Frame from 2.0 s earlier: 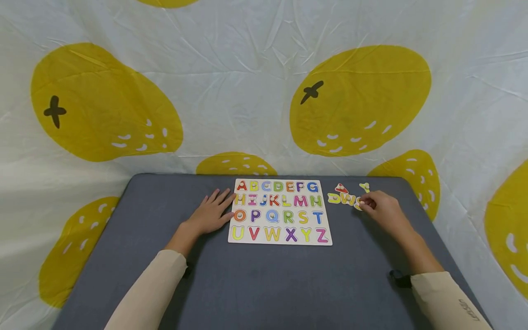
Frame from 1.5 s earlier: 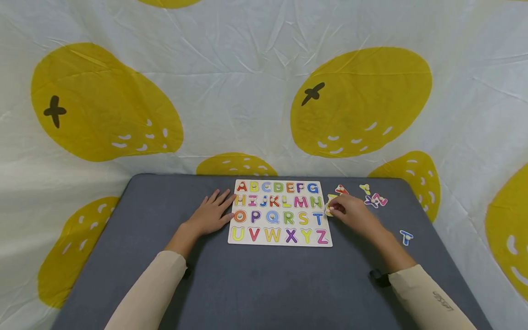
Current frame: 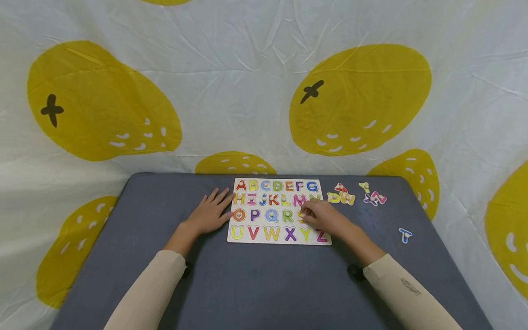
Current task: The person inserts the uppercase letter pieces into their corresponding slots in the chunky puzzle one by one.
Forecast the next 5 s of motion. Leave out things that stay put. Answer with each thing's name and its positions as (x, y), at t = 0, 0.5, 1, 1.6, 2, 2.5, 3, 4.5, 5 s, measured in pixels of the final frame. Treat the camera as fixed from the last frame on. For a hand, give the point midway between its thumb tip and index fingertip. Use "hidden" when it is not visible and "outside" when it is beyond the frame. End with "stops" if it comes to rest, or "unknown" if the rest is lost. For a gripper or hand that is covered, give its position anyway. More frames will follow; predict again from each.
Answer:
blue letter T piece: (405, 236) (405, 236) (405, 236) (405, 235) (404, 236) (393, 228) (367, 220) (318, 216) (317, 217)
right hand: (308, 217) (337, 211) (382, 218) (408, 235) (411, 238) (401, 231) (374, 222) (322, 218) (324, 217)

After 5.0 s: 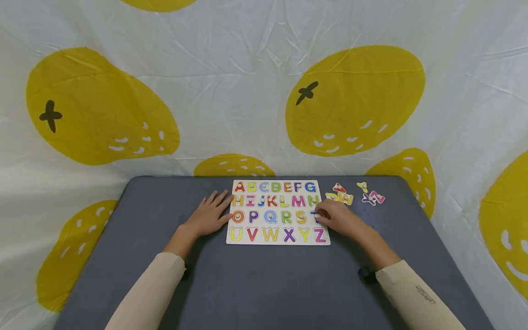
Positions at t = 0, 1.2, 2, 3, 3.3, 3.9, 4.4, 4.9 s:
yellow letter U piece: (331, 196) (331, 197) (321, 204) (262, 228) (247, 232) (235, 234) stops
right hand: (322, 217) (338, 198) (329, 203) (267, 227) (256, 232) (242, 234) (240, 234) (248, 230)

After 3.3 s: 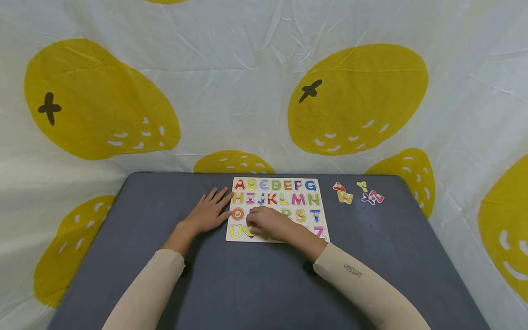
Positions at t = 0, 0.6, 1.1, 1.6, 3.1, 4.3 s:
yellow letter U piece: (248, 230) (235, 232) stops
red letter V piece: (339, 187) (339, 187) (339, 187) (339, 187) (338, 188) (322, 197)
right hand: (256, 230) (242, 232) (240, 232) (248, 228) (344, 187) (326, 197)

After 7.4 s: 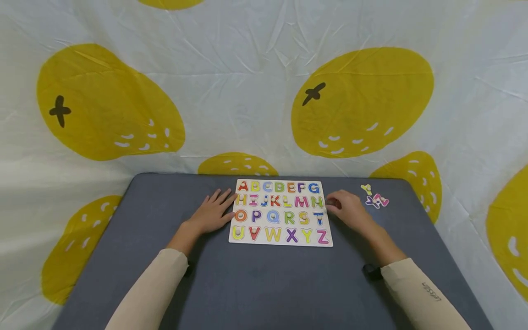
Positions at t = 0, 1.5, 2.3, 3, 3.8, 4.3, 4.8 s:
orange-yellow letter W piece: hidden (330, 204) (285, 222) (270, 233) stops
right hand: (332, 206) (340, 207) (293, 224) (277, 235) (295, 227) (338, 212) (372, 201)

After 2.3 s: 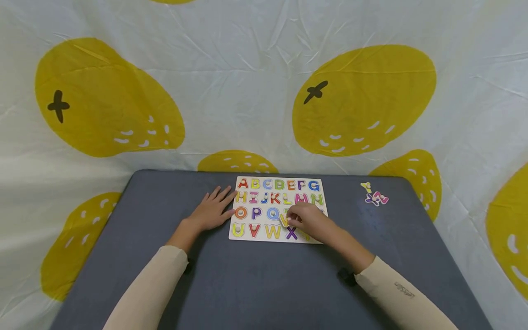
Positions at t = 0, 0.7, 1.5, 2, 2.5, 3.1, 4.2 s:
orange-yellow letter W piece: (285, 220) (270, 231) stops
purple letter X piece: (372, 200) (372, 200) (372, 200) (372, 200) (371, 199) (370, 199) (332, 210)
right hand: (293, 222) (277, 233) (295, 225) (338, 210) (372, 199) (379, 200) (340, 209)

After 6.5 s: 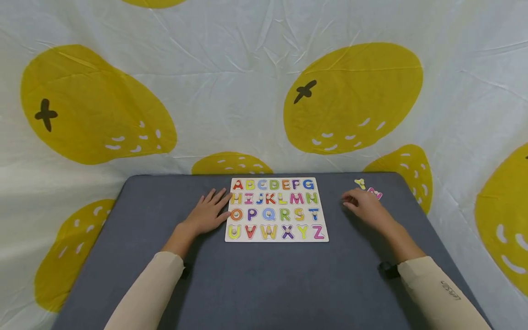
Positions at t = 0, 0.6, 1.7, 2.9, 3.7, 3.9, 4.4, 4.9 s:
yellow letter Y piece: (361, 183) (360, 183) (349, 188) (303, 231) stops
right hand: (350, 203) (368, 181) (357, 191) (311, 233) (314, 228) (334, 214) (376, 197) (381, 195)

